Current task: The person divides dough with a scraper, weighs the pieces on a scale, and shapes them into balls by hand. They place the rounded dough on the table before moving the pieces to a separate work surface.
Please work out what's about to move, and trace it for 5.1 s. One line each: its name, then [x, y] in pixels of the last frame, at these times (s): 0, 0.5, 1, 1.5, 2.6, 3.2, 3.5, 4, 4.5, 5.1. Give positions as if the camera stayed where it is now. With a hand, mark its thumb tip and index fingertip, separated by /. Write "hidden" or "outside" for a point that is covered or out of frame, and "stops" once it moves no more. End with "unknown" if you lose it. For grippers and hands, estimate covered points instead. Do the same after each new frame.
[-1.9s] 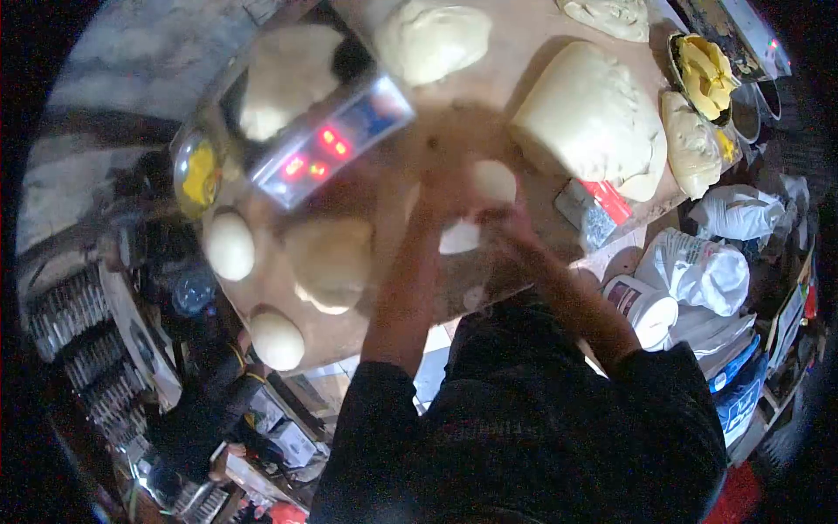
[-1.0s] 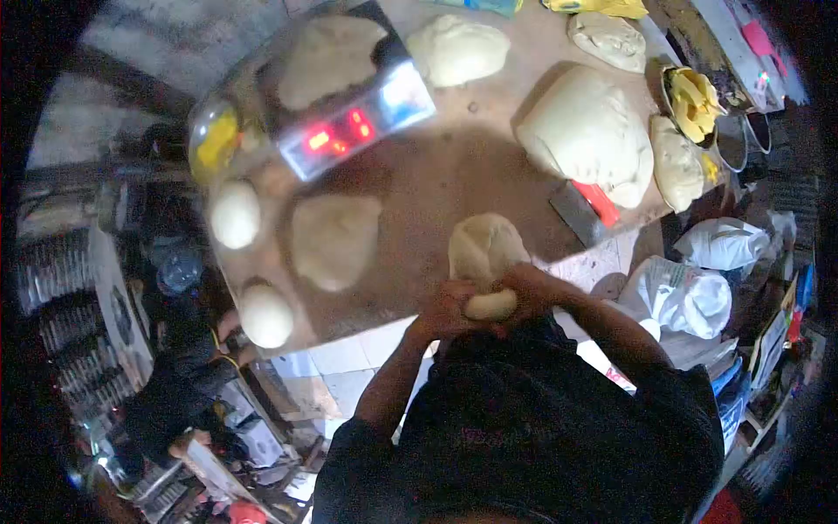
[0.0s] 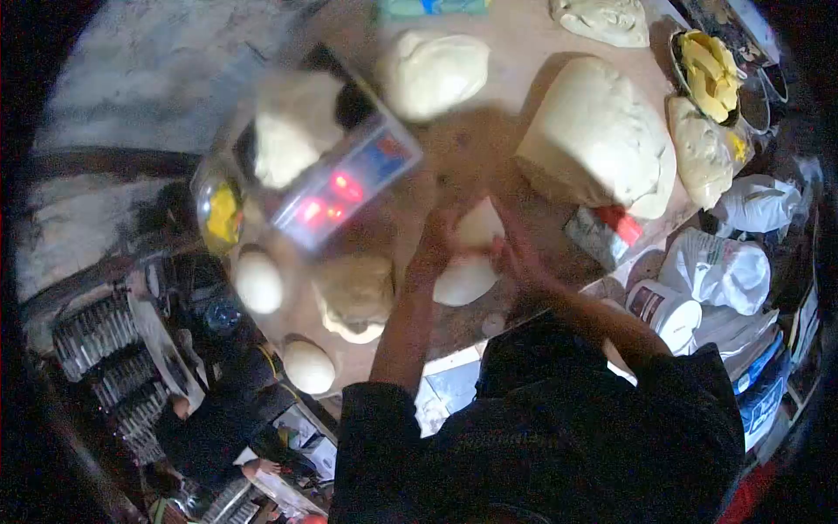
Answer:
smooth pale dough ball: [470, 252] [465, 311] [478, 325] [462, 289] [484, 265] [360, 288] [260, 296] stops
pale dough portion: [355, 296] [355, 296] [355, 296] [355, 296] [355, 296] [355, 296] [355, 296] [355, 292] [364, 334] [438, 256]
left hand: [492, 248]/[472, 190] [460, 337]/[427, 310] [448, 349]/[425, 326] [454, 325]/[436, 298] [457, 289]/[427, 275] [338, 349]/[313, 323] [259, 336]/[257, 329] [286, 426]/[281, 428] [262, 371]/[251, 373] [498, 318]/[471, 273]
right hand: [496, 219]/[497, 198] [449, 308]/[452, 282] [447, 303]/[442, 287] [470, 292]/[471, 281] [471, 222]/[464, 207] [343, 250]/[341, 247] [236, 281]/[254, 266] [361, 299]/[361, 289] [400, 370]/[386, 344] [452, 180]/[430, 180]

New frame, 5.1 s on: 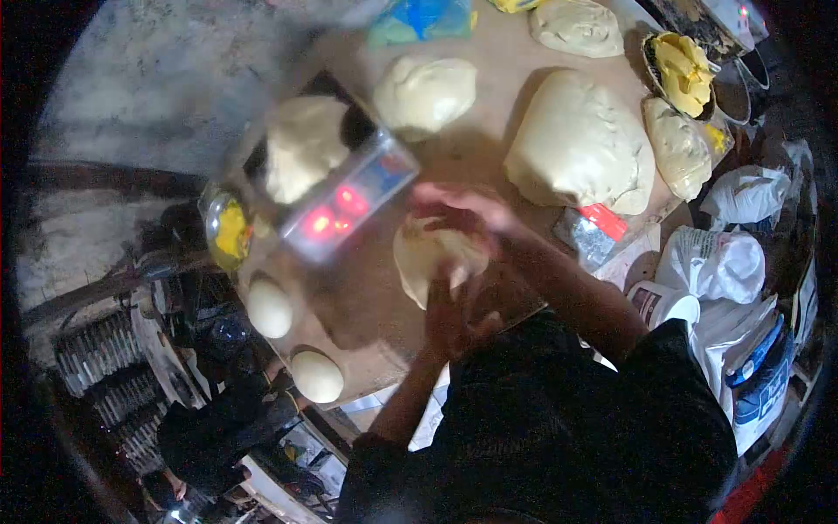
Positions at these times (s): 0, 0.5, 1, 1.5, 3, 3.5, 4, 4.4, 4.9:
pale dough portion: [439, 257] [439, 287] [432, 336] [433, 271] [444, 264] [447, 293] [439, 321] [467, 274] [454, 277]
left hand: [496, 312]/[469, 270] [481, 304]/[450, 274] [467, 383]/[446, 366] [404, 263]/[376, 244] [406, 234]/[391, 220] [455, 295]/[442, 274] [459, 368]/[454, 341] [436, 265]/[427, 250] [454, 281]/[421, 245]
right hand: [448, 184]/[429, 187] [457, 309]/[451, 267] [458, 377]/[449, 364] [481, 220]/[476, 208] [470, 221]/[473, 209] [455, 315]/[446, 276] [460, 374]/[451, 346] [465, 250]/[460, 241] [424, 256]/[422, 249]

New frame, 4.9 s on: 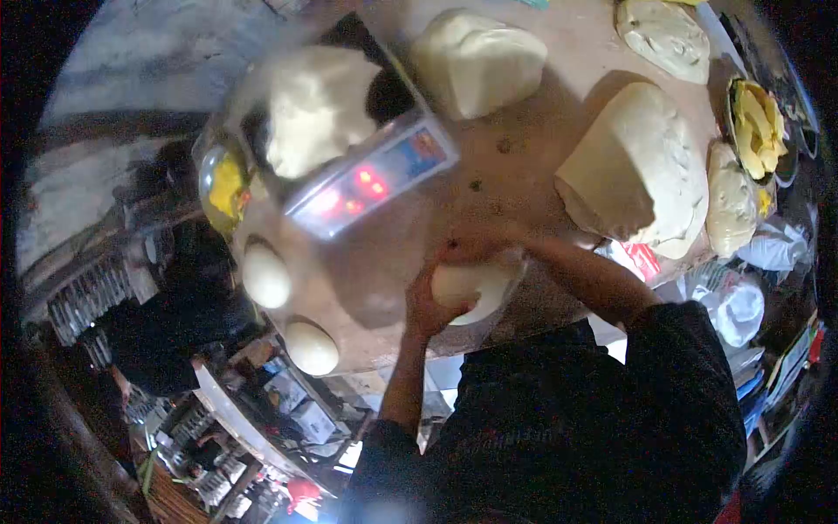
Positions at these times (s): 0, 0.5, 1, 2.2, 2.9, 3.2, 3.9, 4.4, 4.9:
pale dough portion: [474, 283] [457, 282] [434, 324] [315, 274] [320, 269] stops
pale dough portion: [318, 109] [318, 109] [318, 109] [318, 109] [317, 102] [384, 51] [437, 296] [442, 284] [442, 284]
left hand: [477, 297]/[446, 248] [476, 293]/[460, 240] [426, 324]/[402, 300] [315, 300]/[316, 288] [244, 206]/[229, 188] [305, 170]/[293, 142] [350, 202]/[337, 187] [407, 368]/[390, 363] [415, 434]/[404, 430]
right hand: [447, 258]/[443, 245] [466, 251]/[464, 230] [402, 306]/[405, 288] [307, 262]/[315, 249] [275, 151]/[259, 130] [365, 57]/[351, 28] [446, 329]/[416, 316] [471, 231]/[455, 206] [338, 295]/[321, 288]

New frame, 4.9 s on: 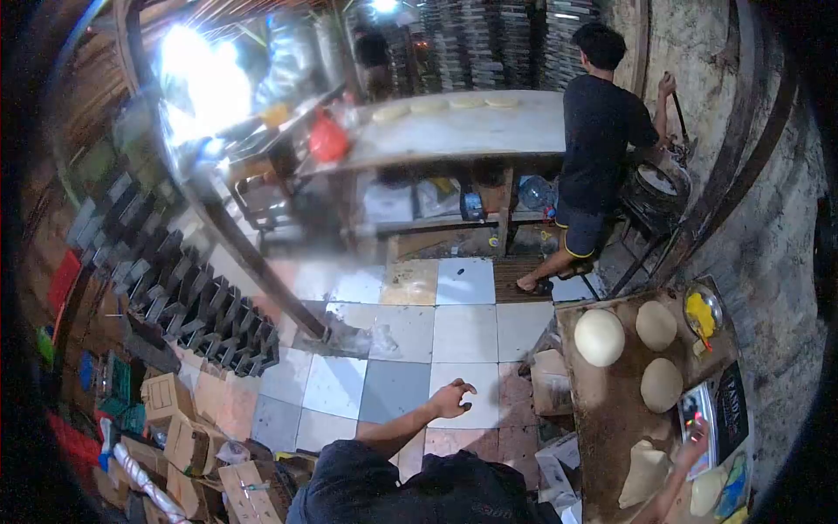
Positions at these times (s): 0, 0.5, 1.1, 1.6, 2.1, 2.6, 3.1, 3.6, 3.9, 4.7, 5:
pale dough portion: [644, 474] [644, 474] [641, 471] [638, 478] [620, 489] [624, 491] [591, 496] [603, 503] [626, 489] [616, 491] [612, 493]
left hand: [470, 403]/[476, 390] [614, 451]/[633, 430] [644, 492]/[664, 472] [640, 493]/[654, 473] [623, 490]/[627, 478] [647, 492]/[655, 477] [618, 500]/[624, 489] [621, 510]/[622, 503] [650, 466]/[667, 446] [623, 483]/[628, 470] [591, 509]/[612, 501]
right hand: [693, 424]/[698, 415] [664, 476]/[666, 467] [617, 505]/[613, 501] [662, 496]/[657, 486] [629, 502]/[628, 497] [631, 518]/[629, 515] [624, 499]/[623, 495] [611, 509]/[613, 505] [651, 498]/[655, 494] [633, 502]/[648, 488] [586, 515]/[609, 503]

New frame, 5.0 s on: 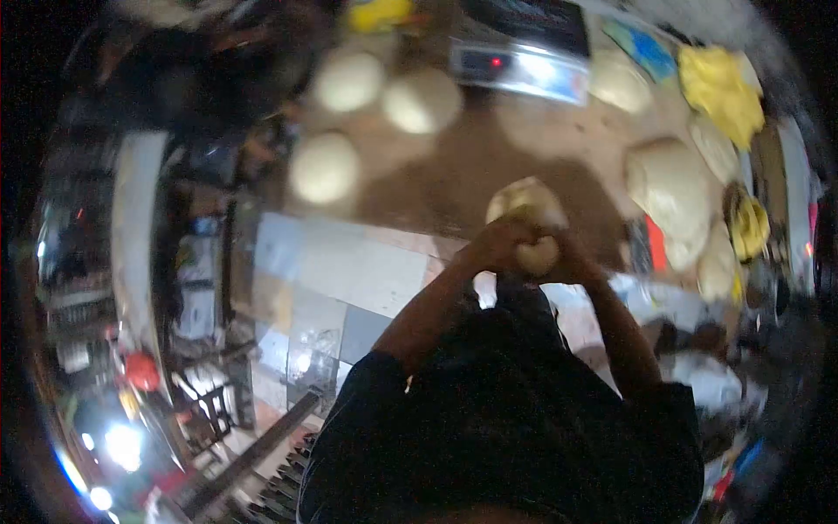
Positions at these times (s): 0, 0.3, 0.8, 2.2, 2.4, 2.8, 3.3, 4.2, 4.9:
pale dough portion: [528, 225] [524, 204] [524, 184] [545, 197] [538, 191] [535, 198] [487, 224] [479, 199] [422, 194]
left hand: [528, 269]/[536, 236] [521, 179]/[506, 169] [556, 187]/[545, 154] [552, 175]/[532, 161] [541, 179]/[524, 162] [547, 157]/[535, 124] [498, 209]/[471, 164] [475, 184]/[445, 179] [380, 294]/[365, 282]
right hand: [534, 277]/[539, 238] [544, 183]/[556, 159] [539, 198]/[541, 189] [525, 151]/[517, 154] [525, 151]/[516, 153] [559, 197]/[553, 195] [482, 174]/[485, 150] [493, 167]/[480, 171] [424, 176]/[429, 136]

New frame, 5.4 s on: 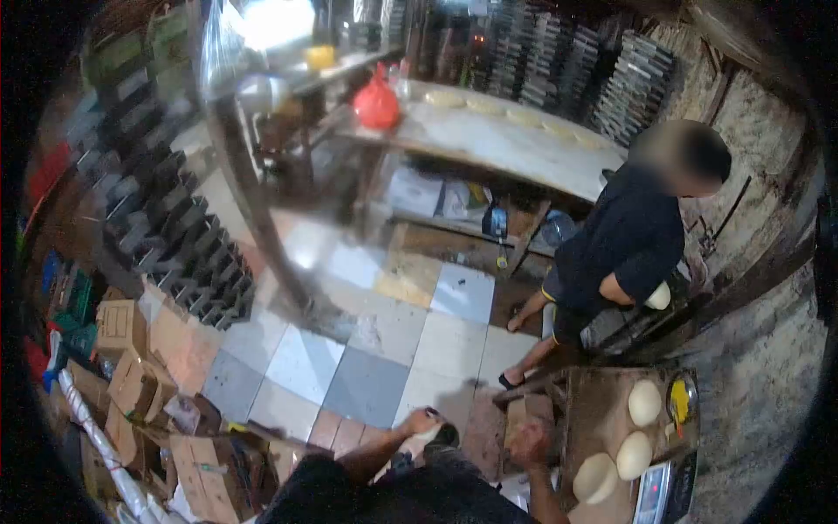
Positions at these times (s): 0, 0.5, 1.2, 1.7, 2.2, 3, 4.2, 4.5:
left hand: [442, 416]/[437, 413] [338, 368]/[330, 372] [333, 310]/[326, 320] [328, 250]/[320, 256] [348, 261]/[345, 264] [371, 342]/[367, 343] [362, 339]/[350, 342] [417, 329]/[413, 327]
right hand: [513, 433]/[518, 428] [492, 392]/[491, 396] [439, 270]/[442, 276] [451, 271]/[453, 273] [462, 269]/[467, 269] [481, 403]/[481, 407] [492, 358]/[491, 361] [489, 400]/[488, 404]

